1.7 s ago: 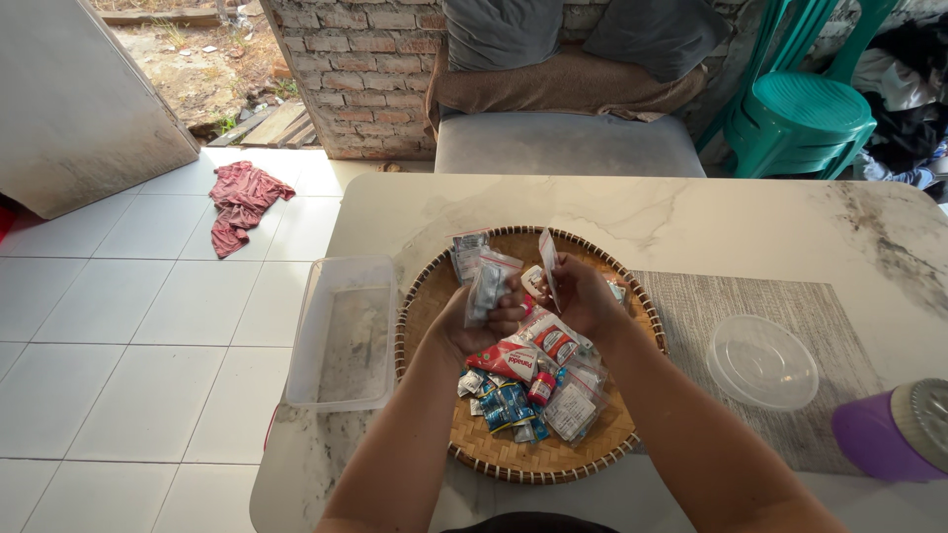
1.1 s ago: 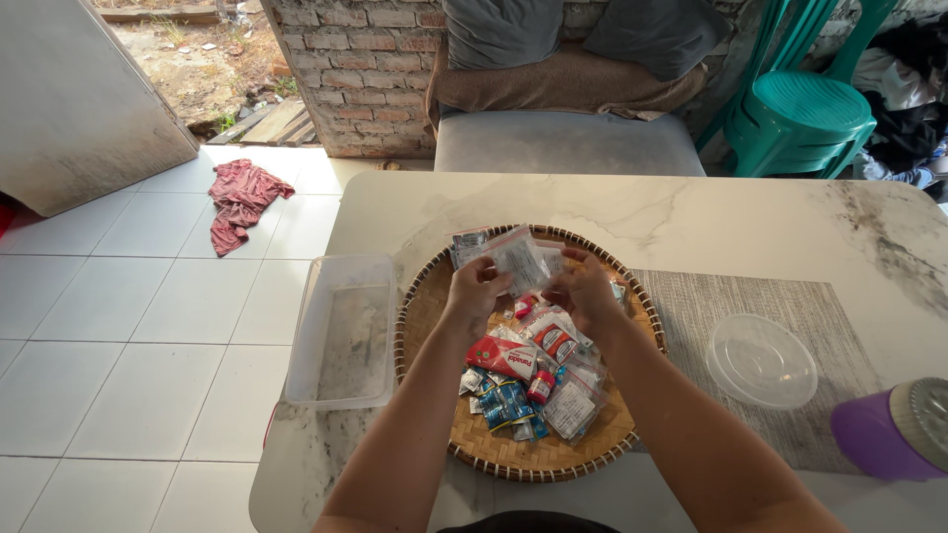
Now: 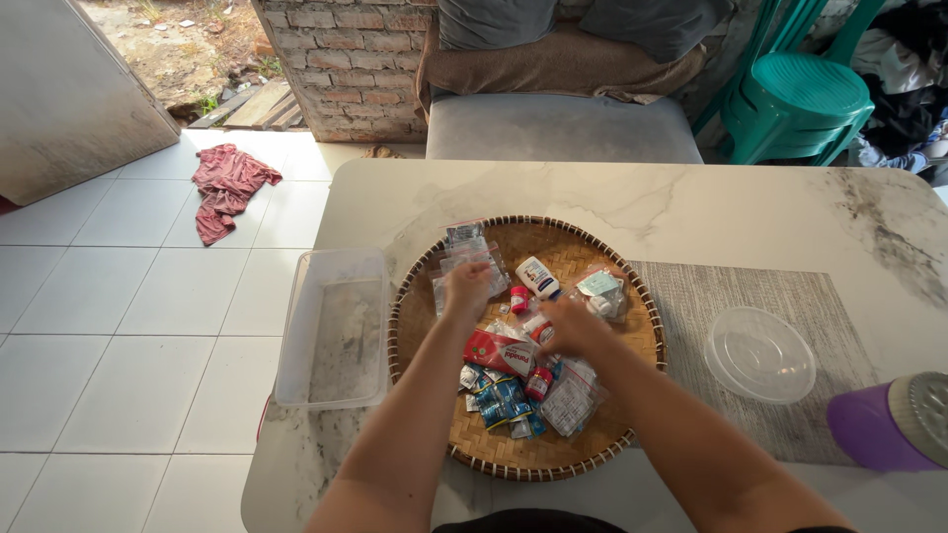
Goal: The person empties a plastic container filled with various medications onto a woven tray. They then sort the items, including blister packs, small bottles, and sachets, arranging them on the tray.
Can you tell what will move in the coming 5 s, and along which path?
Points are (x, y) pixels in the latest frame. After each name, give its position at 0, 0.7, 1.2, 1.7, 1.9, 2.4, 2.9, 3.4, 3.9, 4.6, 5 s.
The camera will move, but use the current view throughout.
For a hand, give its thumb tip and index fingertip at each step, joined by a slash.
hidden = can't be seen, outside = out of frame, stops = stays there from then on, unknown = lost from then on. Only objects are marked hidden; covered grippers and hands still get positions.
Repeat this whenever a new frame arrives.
labelled clear medicine bag: (542, 327) (530, 265) (528, 253) (531, 265) (533, 266) (536, 266) (530, 258) (543, 258) (546, 272) (543, 272) (509, 257)
left hand: (487, 270)/(488, 264) (513, 275)/(512, 270) (509, 262)/(509, 257) (532, 294)/(531, 291) (534, 292)/(533, 292) (535, 293)/(536, 292) (514, 269)/(512, 266) (525, 275)/(525, 271) (553, 301)/(556, 290) (551, 301)/(553, 291) (493, 269)/(494, 267)
right hand: (542, 344)/(542, 304) (542, 271)/(538, 270) (547, 259)/(547, 258) (550, 245)/(550, 251) (553, 242)/(550, 245) (556, 240)/(555, 246) (555, 262)/(553, 264) (567, 251)/(563, 257) (561, 239)/(554, 248) (559, 241)/(553, 249) (564, 272)/(562, 268)

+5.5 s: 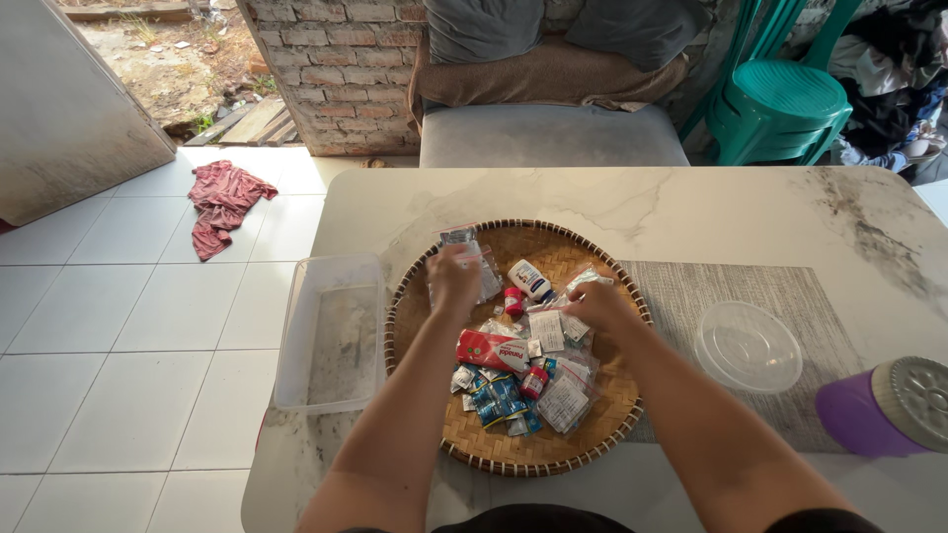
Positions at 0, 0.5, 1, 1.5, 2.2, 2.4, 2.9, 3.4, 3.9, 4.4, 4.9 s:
labelled clear medicine bag: (547, 327) (547, 331) (536, 276) (547, 263) (533, 288) (532, 291) (533, 299) (477, 290) (433, 285) stops
clear bag with green tablets: (575, 326) (575, 326) (575, 326) (575, 326) (575, 326) (575, 326) (575, 326) (575, 326) (561, 324) (535, 300) (534, 293)
left hand: (473, 267)/(465, 253) (493, 266)/(491, 257) (515, 268)/(509, 263) (522, 266)/(523, 264) (513, 286)/(514, 285) (512, 287)/(514, 288) (510, 297)/(513, 299) (464, 286)/(470, 280) (498, 283)/(496, 274) (526, 298)/(528, 293) (520, 286)/(518, 282)
right hand: (565, 313)/(571, 296) (560, 338)/(559, 317) (551, 262)/(556, 258) (563, 244)/(556, 251) (554, 272)/(550, 273) (553, 273)/(553, 278) (557, 282)/(553, 286) (561, 296)/(562, 293) (572, 338)/(579, 304) (552, 293)/(553, 294) (552, 297)/(554, 287)

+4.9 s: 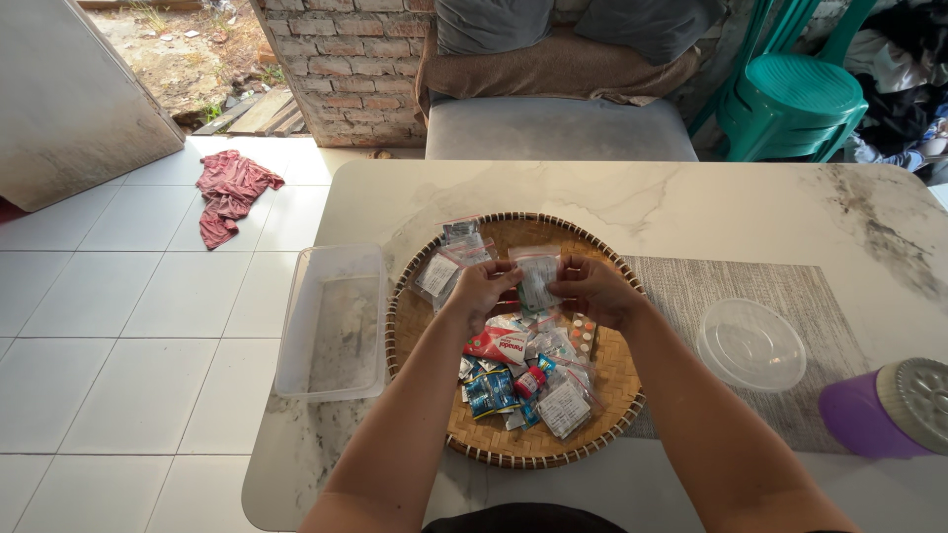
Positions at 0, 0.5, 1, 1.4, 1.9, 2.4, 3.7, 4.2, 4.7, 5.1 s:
clear bag with green tablets: (536, 280) (532, 267) (455, 255) (467, 254) stops
white spray bottle with blue cap: (535, 273) (535, 273) (535, 273) (534, 271) (524, 258) (528, 272) (423, 275) (431, 279) stops
small red-capped jar: (516, 293) (516, 293) (516, 293) (516, 293) (516, 293) (516, 293) (516, 293) (516, 293) (515, 288) (527, 249)
left hand: (522, 274)/(520, 270) (515, 280)/(515, 268) (452, 260)/(434, 246) (474, 264)/(473, 254) (516, 284)/(515, 260) (520, 301)/(524, 279) (435, 292)/(437, 274) (512, 237)/(512, 233) (492, 247)/(495, 242) (524, 260)/(524, 243)
right hand: (554, 285)/(557, 275) (553, 268)/(556, 265) (552, 282)/(553, 274) (555, 302)/(556, 281) (552, 234)/(543, 221) (545, 233)/(536, 218) (530, 277)/(528, 259) (525, 290)/(521, 272) (510, 303)/(516, 285) (537, 239)/(525, 260)

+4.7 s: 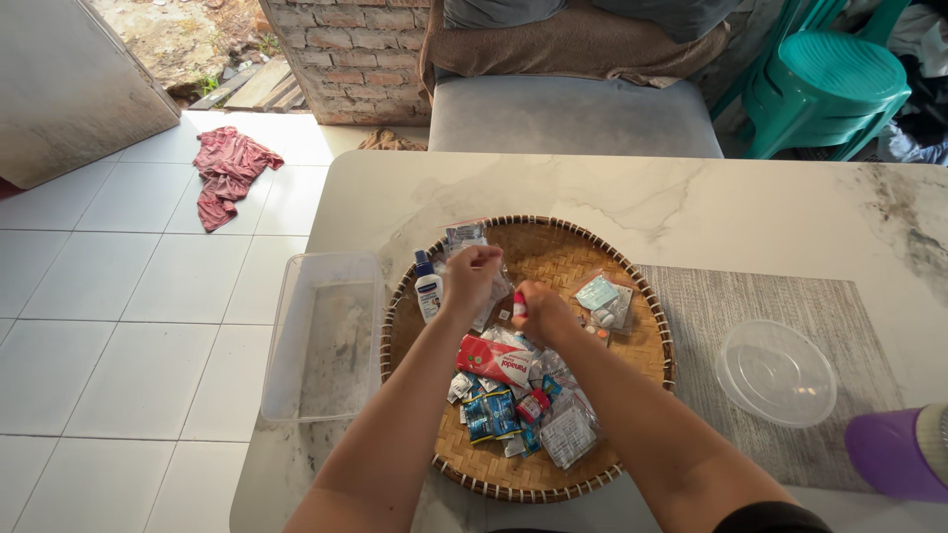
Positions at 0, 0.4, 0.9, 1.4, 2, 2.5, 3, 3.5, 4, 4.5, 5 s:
small red-capped jar: (520, 305) (534, 264) (540, 273) stops
red Panadol pack: (493, 360) (493, 360) (493, 360) (493, 360) (497, 360) (508, 282) (522, 272) (533, 278) (541, 280) (568, 226) (542, 244)
left hand: (495, 260)/(499, 254) (531, 273)/(531, 254) (540, 286)/(535, 263) (532, 272)/(533, 260) (485, 348)/(497, 328) (487, 287)/(467, 264) (507, 283)/(512, 278) (520, 304)/(519, 279) (524, 303)/(526, 292) (524, 276)/(526, 269) (531, 278)/(531, 268)
right hand: (513, 318)/(521, 297) (545, 250)/(531, 271) (564, 281)/(563, 271) (551, 290)/(546, 286) (508, 376)/(507, 342) (533, 291)/(532, 286) (541, 287)/(536, 283) (549, 286)/(545, 278) (560, 282)/(557, 276) (584, 229)/(583, 227) (561, 250)/(560, 238)

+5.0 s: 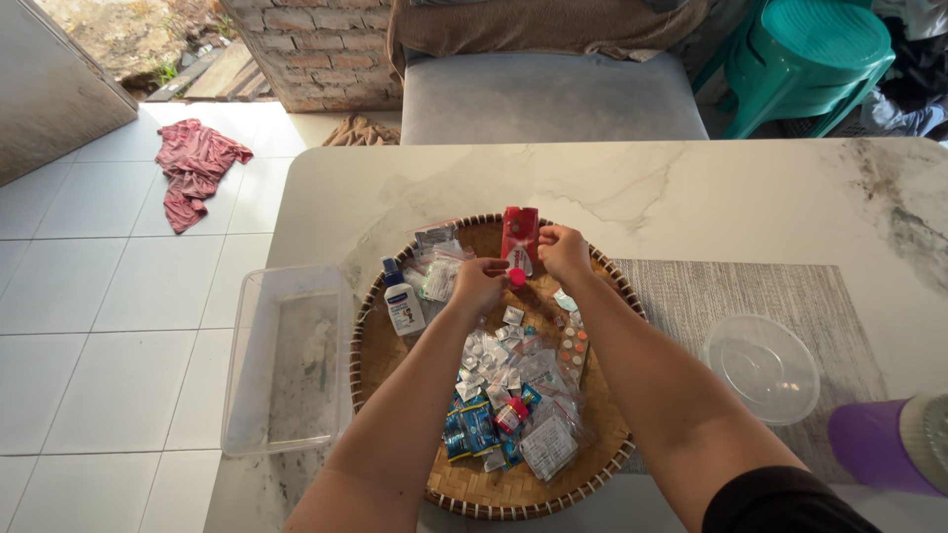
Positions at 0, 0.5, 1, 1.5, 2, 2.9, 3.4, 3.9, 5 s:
small red-capped jar: (511, 415) (511, 415) (511, 415) (511, 415) (520, 408) (519, 286) (541, 272) (534, 273) hidden
clear bag of white pills: hidden (546, 375) (546, 375) (546, 375) (546, 375) (546, 375) (546, 375) (546, 375) (515, 306)
left hand: (509, 278)/(509, 266) (503, 363)/(508, 349) (525, 423)/(518, 388) (521, 428)/(511, 391) (517, 422)/(510, 395) (504, 306)/(489, 273) (503, 281)/(512, 263) (508, 274)/(515, 262) (500, 302)/(489, 288)
right hand: (539, 245)/(538, 232) (516, 333)/(515, 331) (524, 339)/(523, 328) (532, 351)/(530, 336) (535, 355)/(532, 340) (522, 276)/(519, 277) (539, 282)/(543, 266) (523, 285)/(530, 259) (523, 316)/(522, 299)

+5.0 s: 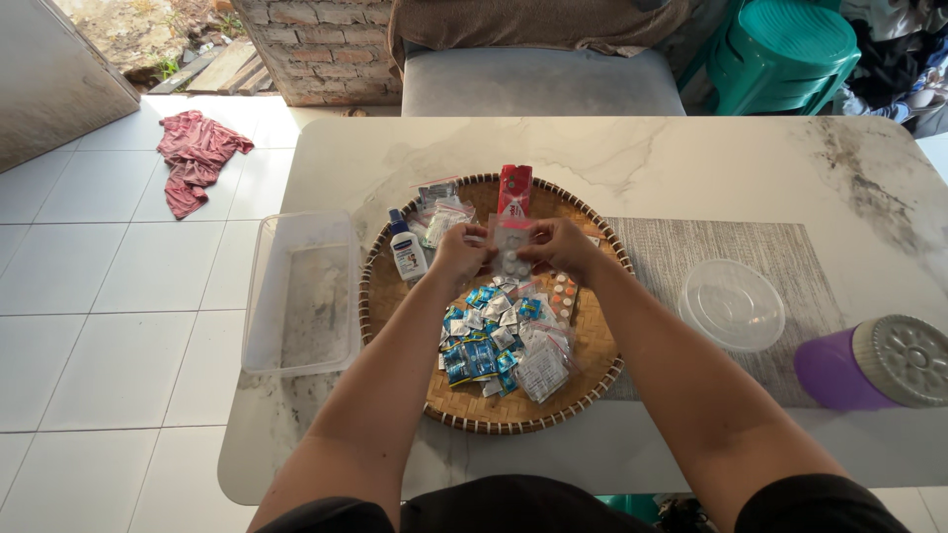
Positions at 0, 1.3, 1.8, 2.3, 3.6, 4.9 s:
clear bag of white pills: (511, 247) (447, 232) (447, 232) (447, 232) hidden hidden
clear bag of silver blister strips: (544, 338) (544, 338) (529, 315) (539, 294) (438, 238) (446, 231)
left hand: (497, 246)/(488, 236) (497, 246)/(499, 244) (513, 299)/(499, 286) (538, 265)/(532, 260) (422, 212)/(398, 189) (544, 339)/(535, 329)
right hand: (519, 254)/(517, 242) (540, 263)/(539, 257) (563, 277)/(561, 271) (553, 281)/(551, 275) (517, 231)/(515, 224) (578, 274)/(577, 270)

